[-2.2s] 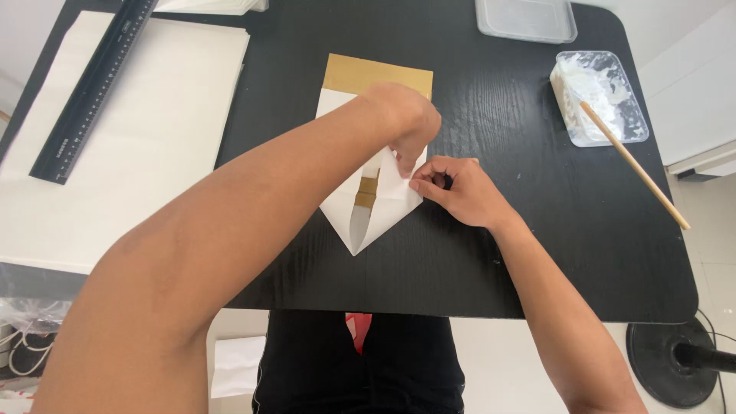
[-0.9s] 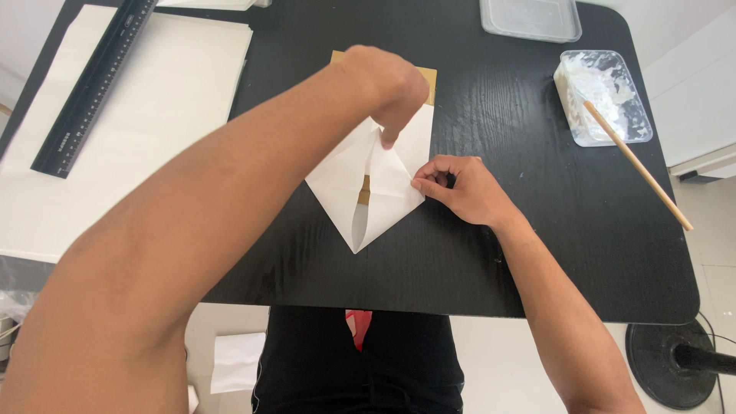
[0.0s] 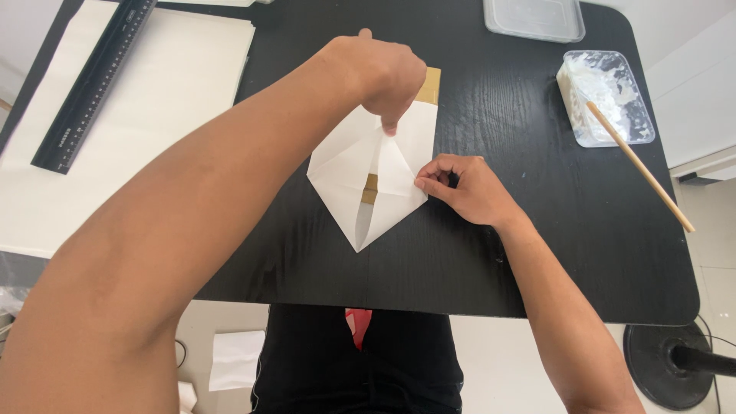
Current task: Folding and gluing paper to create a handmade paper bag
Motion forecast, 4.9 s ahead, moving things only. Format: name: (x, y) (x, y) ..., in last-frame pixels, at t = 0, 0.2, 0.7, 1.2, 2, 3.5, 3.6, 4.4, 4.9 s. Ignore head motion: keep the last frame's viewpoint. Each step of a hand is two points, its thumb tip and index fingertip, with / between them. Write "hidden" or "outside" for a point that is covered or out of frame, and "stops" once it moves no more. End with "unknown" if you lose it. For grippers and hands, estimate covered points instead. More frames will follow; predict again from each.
left hand: (393, 136)/(383, 113) (393, 107)/(384, 107) (333, 172)/(337, 170) (334, 175)/(338, 174) (334, 175)/(342, 166) (357, 245)/(370, 249) (348, 218)/(352, 222) (357, 152)/(362, 149) (355, 153)/(361, 149)
right hand: (419, 182)/(419, 187) (419, 180)/(419, 186) (426, 172)/(424, 165) (427, 175)/(421, 168) (425, 189)/(419, 179) (436, 217)/(408, 197) (433, 214)/(405, 199) (411, 156)/(408, 138) (412, 156)/(412, 137)

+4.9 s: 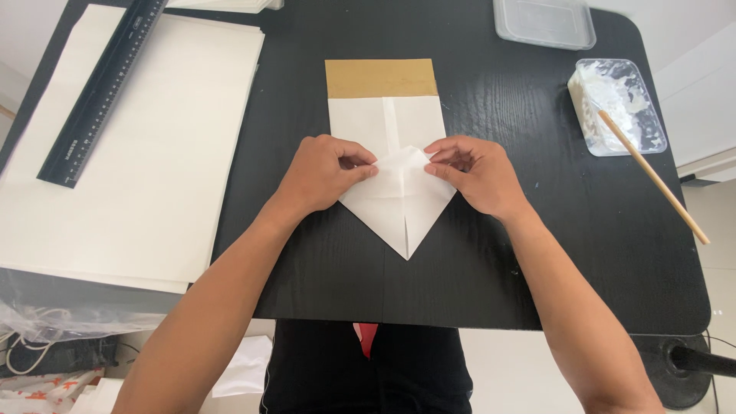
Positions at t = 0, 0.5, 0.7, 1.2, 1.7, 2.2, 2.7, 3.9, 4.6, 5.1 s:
right hand: (428, 170)/(427, 151) (431, 171)/(428, 143) (426, 175)/(423, 135) (383, 162)/(383, 167) (396, 155)/(407, 153) (429, 176)/(428, 168) (411, 156)/(407, 147) (391, 155)/(385, 153) (428, 172)/(420, 164) (428, 169)/(420, 160)

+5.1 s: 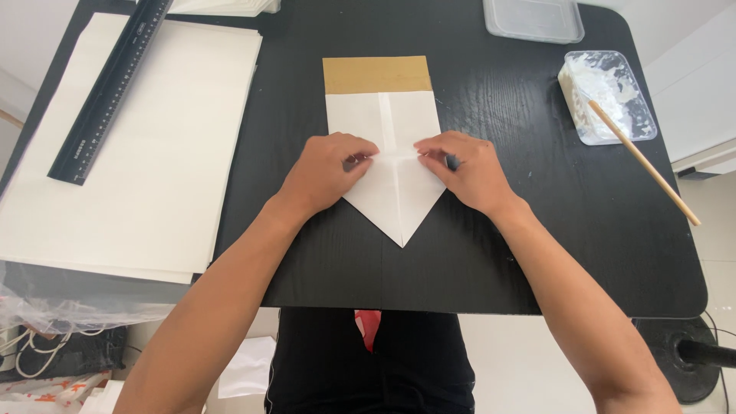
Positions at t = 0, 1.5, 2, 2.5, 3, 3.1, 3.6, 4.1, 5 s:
wooden-handled glue brush: (638, 154) (638, 154) (638, 154) (638, 154) (638, 154) (638, 154) (638, 154) (638, 154) (679, 120)
left hand: (368, 161)/(376, 155) (360, 166)/(359, 162) (358, 166)/(357, 161) (360, 166)/(363, 159) (365, 164)/(376, 159) (367, 166)/(377, 164) (366, 170)/(373, 175) (373, 176)/(376, 190) (366, 172)/(374, 164)
right hand: (423, 160)/(414, 150) (373, 158)/(364, 144) (374, 160)/(373, 157) (392, 157)/(389, 150) (425, 164)/(415, 155) (426, 164)/(414, 159) (432, 166)/(418, 169) (420, 189)/(410, 193) (680, 116)/(695, 104)

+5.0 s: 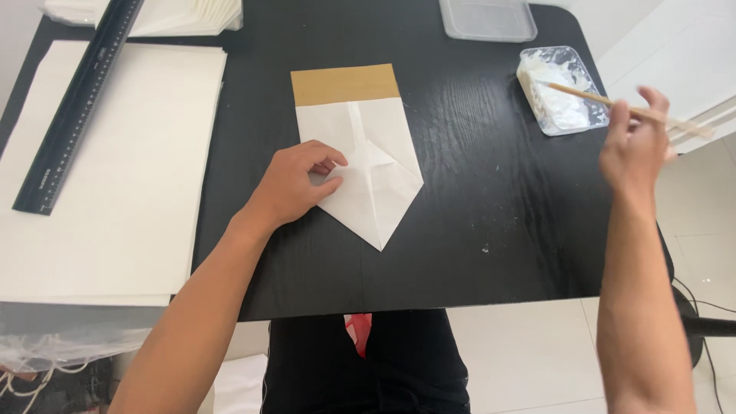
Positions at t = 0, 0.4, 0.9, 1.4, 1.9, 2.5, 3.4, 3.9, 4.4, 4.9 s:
wooden-handled glue brush: (621, 106) (642, 67) (630, 69) (627, 75) (621, 71) (505, 206) (440, 227) (441, 222) (442, 217) (434, 229)
right hand: (623, 102)/(636, 90) (649, 63)/(631, 71) (618, 68)/(612, 72) (608, 76)/(602, 83) (670, 76)/(665, 75) (517, 207)/(518, 201) (444, 227)/(446, 223) (446, 222)/(446, 218) (449, 218)/(450, 212) (436, 227)/(437, 220)

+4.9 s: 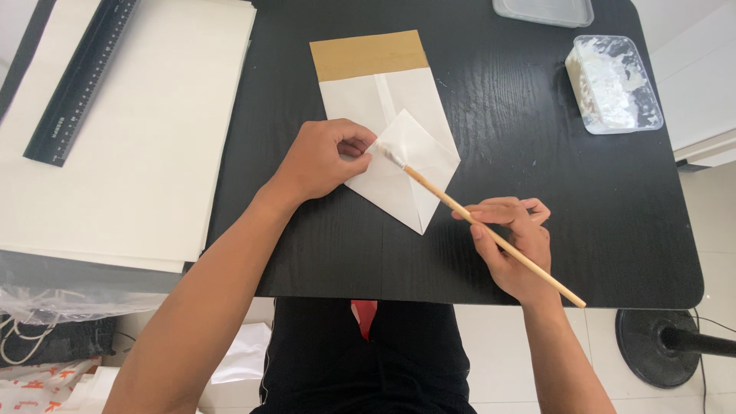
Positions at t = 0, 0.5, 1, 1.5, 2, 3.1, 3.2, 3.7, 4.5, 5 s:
wooden-handled glue brush: (480, 225) (490, 215) (483, 223) (490, 215) (486, 218) (487, 222) (493, 207) (488, 227) (567, 112) (545, 95)
left hand: (370, 158)/(376, 143) (369, 158)/(376, 143) (370, 159)/(375, 143) (371, 158)/(376, 143) (371, 160)/(375, 144) (370, 160)/(376, 143) (370, 158)/(375, 142) (370, 160)/(376, 143) (351, 150)/(367, 133) (355, 150)/(368, 128)
right hand: (472, 221)/(474, 214) (485, 211)/(488, 207) (473, 219)/(477, 212) (488, 211)/(488, 209) (481, 215)/(481, 206) (484, 214)/(483, 209) (494, 206)/(493, 200) (480, 219)/(478, 214) (589, 109)/(577, 113) (540, 93)/(534, 94)

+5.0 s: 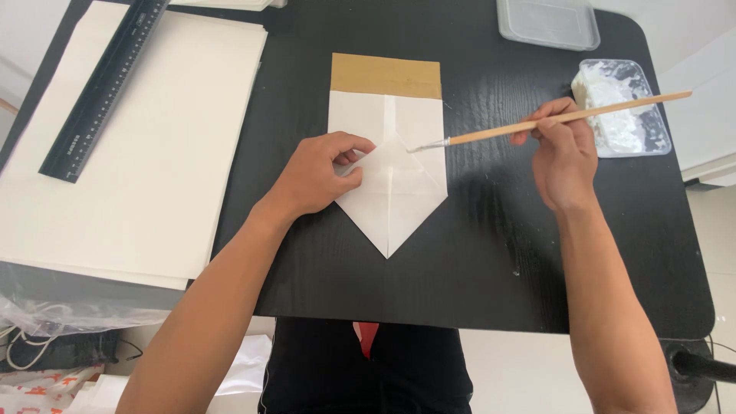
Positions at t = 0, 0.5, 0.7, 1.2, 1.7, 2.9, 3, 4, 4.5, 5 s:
wooden-handled glue brush: (549, 121) (543, 120) (545, 121) (543, 120) (544, 121) (564, 90) (555, 97) (541, 99) (545, 101) (553, 101)
right hand: (543, 119)/(537, 119) (534, 118)/(527, 118) (534, 121)/(528, 121) (532, 117)/(529, 117) (530, 117)/(526, 121) (538, 90)/(537, 96) (527, 96)/(522, 101) (514, 98)/(503, 104) (516, 98)/(506, 106) (522, 99)/(512, 112)

